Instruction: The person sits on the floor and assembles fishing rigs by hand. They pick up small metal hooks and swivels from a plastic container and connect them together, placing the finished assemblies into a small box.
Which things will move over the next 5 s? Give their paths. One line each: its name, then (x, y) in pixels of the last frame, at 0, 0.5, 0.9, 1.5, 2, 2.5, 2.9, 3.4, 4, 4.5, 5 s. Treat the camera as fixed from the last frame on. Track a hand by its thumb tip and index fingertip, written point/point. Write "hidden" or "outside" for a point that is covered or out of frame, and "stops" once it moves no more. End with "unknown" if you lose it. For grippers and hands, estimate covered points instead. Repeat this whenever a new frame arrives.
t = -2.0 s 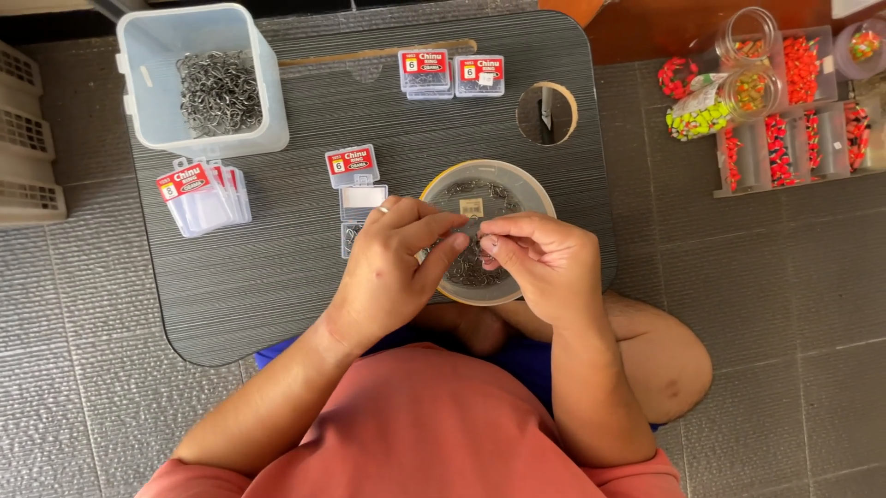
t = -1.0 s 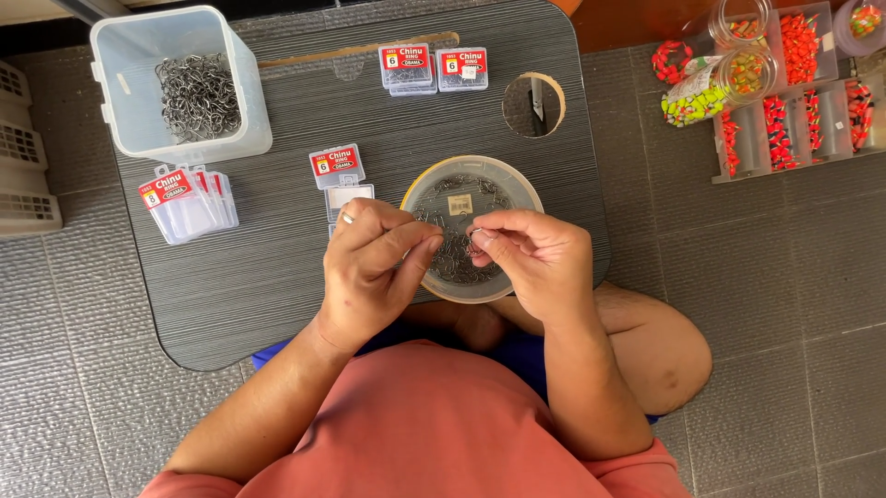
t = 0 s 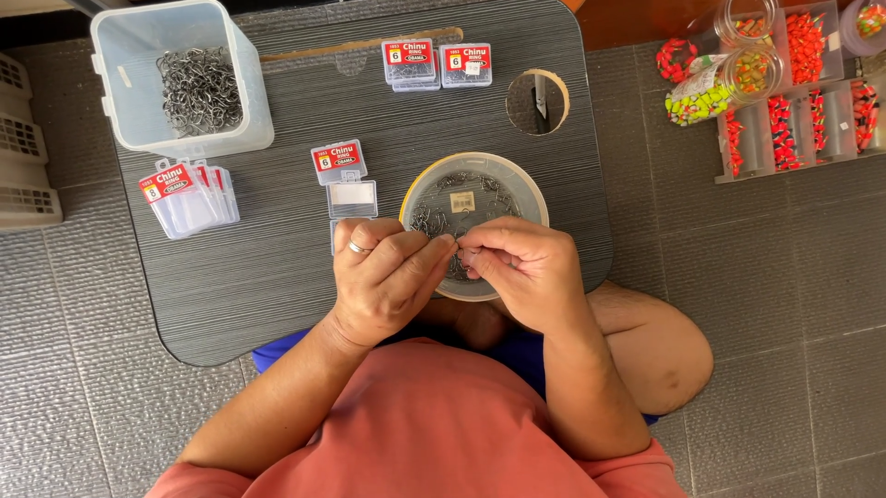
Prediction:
small bunch of metal fishing hooks: (460, 248) (465, 247) (469, 247) (471, 242) (477, 243) (476, 244) (473, 243) (475, 243) (482, 240) (467, 237) (468, 237)
left hand: (444, 247)/(446, 247) (400, 244)/(400, 239) (459, 229)/(459, 231) (348, 242)/(343, 248) (468, 238)/(465, 238) (421, 221)/(423, 223) (345, 235)/(344, 239) (464, 244)/(462, 236) (480, 240)/(467, 240) (442, 217)/(445, 224) (349, 236)/(344, 238)
right hand: (469, 248)/(464, 249) (472, 246)/(466, 242) (474, 249)/(466, 241) (476, 243)/(473, 241) (481, 245)/(477, 241) (479, 242)/(478, 240) (476, 242)/(475, 237) (479, 244)/(477, 237) (478, 243)/(476, 234) (475, 245)/(472, 234) (476, 236)/(472, 225)

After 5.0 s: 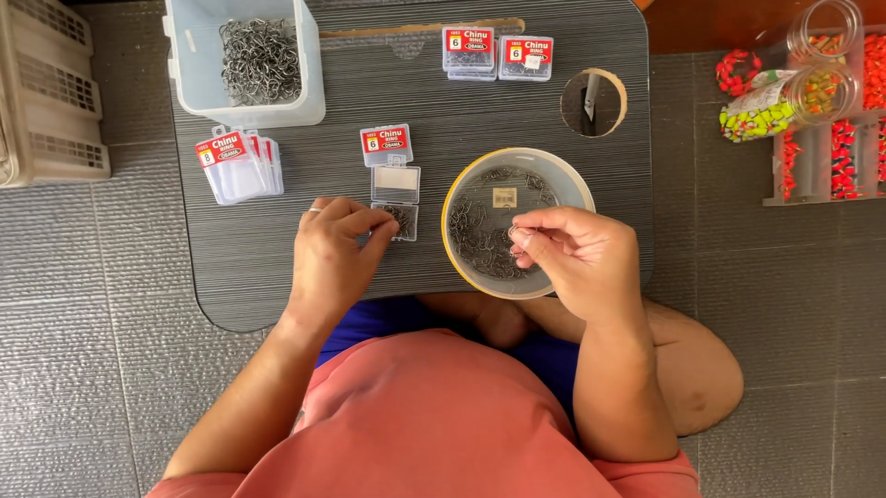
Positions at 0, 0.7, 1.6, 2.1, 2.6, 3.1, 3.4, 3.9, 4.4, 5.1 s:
left hand: (393, 220)/(388, 222) (511, 246)/(508, 244) (424, 226)/(425, 222) (506, 228)/(502, 227) (395, 216)/(393, 221) (520, 238)/(508, 227) (502, 213)/(498, 216) (390, 212)/(390, 221) (505, 250)/(496, 232) (496, 232)/(495, 232)
right hand: (523, 233)/(520, 222) (532, 226)/(534, 212) (516, 234)/(515, 220) (524, 231)/(523, 215) (522, 227)/(518, 212) (513, 230)/(508, 215) (518, 230)/(517, 197) (520, 228)/(523, 195) stops

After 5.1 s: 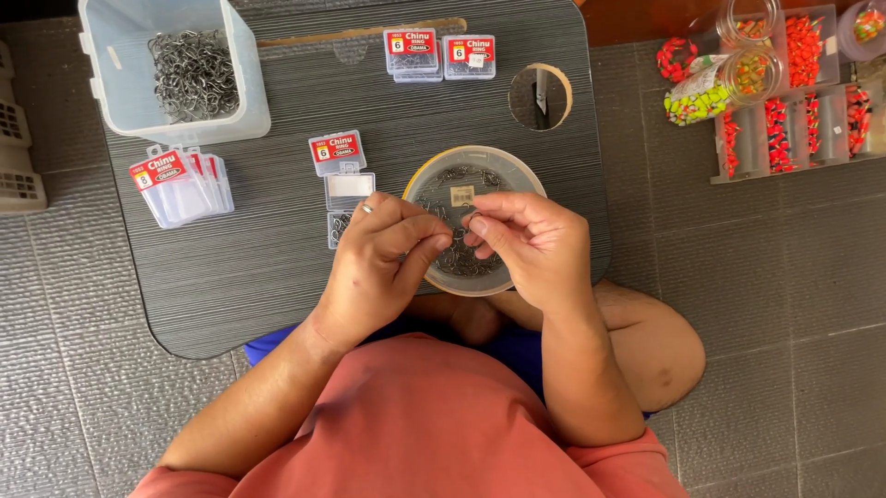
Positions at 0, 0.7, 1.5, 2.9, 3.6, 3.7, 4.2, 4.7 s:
small bunch of metal fishing hooks: (467, 221) (468, 221) (472, 220) (470, 229) (441, 230) hidden hidden hidden
left hand: (448, 232)/(447, 232) (380, 236)/(378, 234) (467, 224)/(465, 224) (463, 234)/(457, 234) (440, 227)/(431, 222) (425, 219)/(417, 216) (334, 223)/(330, 225) (346, 242)/(342, 234)
right hand: (478, 221)/(477, 198) (479, 220)/(478, 202) (482, 214)/(483, 205) (477, 220)/(475, 216) (437, 238)/(453, 198) (447, 234)/(463, 196) (432, 221)/(425, 196) (439, 211)/(455, 224)

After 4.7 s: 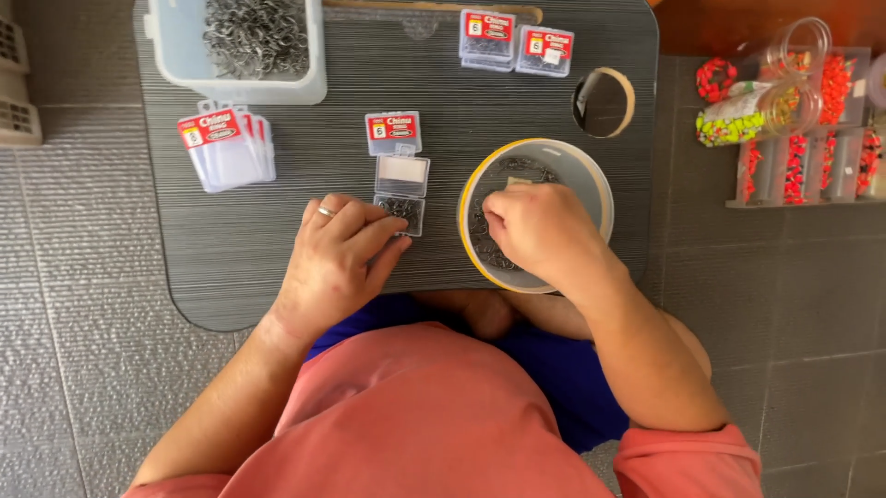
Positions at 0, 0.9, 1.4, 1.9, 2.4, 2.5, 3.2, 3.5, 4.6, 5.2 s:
left hand: (404, 234)/(400, 224) (539, 230)/(540, 225) (527, 210)/(527, 213) (537, 223)/(540, 229) (558, 237)/(561, 239) (555, 236)/(556, 239) (406, 210)/(401, 214) (398, 210)/(400, 212) (532, 211)/(542, 206) (541, 229)/(544, 227)
right hand: (493, 210)/(508, 226) (556, 236)/(555, 229) (553, 237)/(553, 230) (552, 223)/(554, 216) (549, 237)/(551, 232) (550, 238)/(554, 234) (556, 228)/(557, 226) (555, 229)/(557, 227) (555, 237)/(555, 237) (552, 238)/(554, 236)

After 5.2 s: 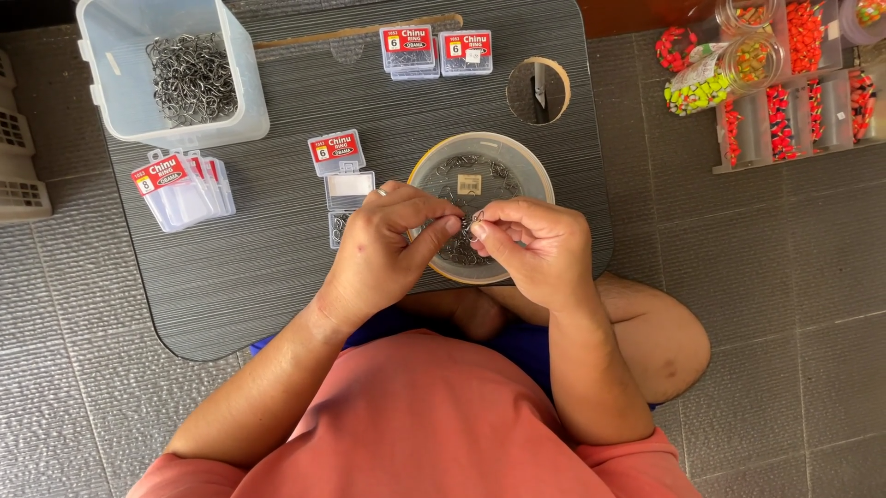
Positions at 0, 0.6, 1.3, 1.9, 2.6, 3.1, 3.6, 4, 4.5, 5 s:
left hand: (459, 217)/(460, 215) (451, 201)/(454, 209) (356, 228)/(341, 233) (469, 232)/(468, 217) (443, 208)/(443, 211) (462, 208)/(464, 216) (381, 209)/(374, 212) (347, 231)/(339, 234) (444, 217)/(441, 220) (334, 221)/(331, 227)
right hand: (479, 225)/(480, 223) (476, 221)/(475, 216) (473, 220)/(471, 215) (492, 222)/(496, 208) (477, 215)/(479, 208) (473, 222)/(471, 218) (479, 216)/(479, 216) (470, 219)/(470, 219) (461, 225)/(459, 223) (478, 224)/(473, 220)

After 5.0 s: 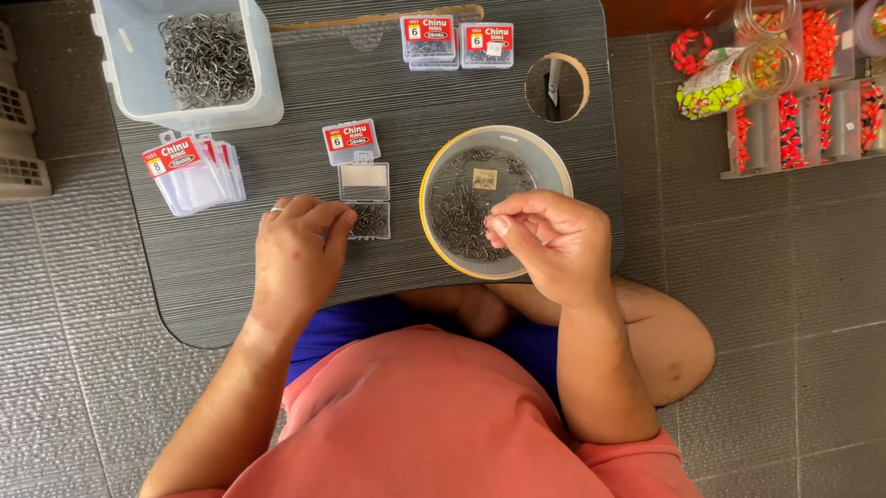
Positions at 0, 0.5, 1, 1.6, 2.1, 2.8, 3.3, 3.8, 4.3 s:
small tangled clump of metal fishing hooks: (490, 219) (493, 214) (491, 214) (489, 213) (489, 209) (491, 209) (478, 210) (446, 215) hidden
left hand: (348, 211)/(345, 217) (485, 222)/(480, 222) (419, 190)/(422, 192) (419, 222)/(414, 218) (483, 210)/(481, 208) (489, 215)/(485, 210) (462, 196)/(465, 199) (360, 213)/(359, 213) (303, 225)/(301, 223)
right hand: (497, 220)/(493, 215) (504, 215)/(502, 205) (498, 216)/(498, 211) (498, 211)/(495, 202) (496, 209)/(497, 202) (502, 204)/(497, 204) (490, 211)/(488, 209) (464, 216)/(455, 203) (344, 222)/(326, 223)

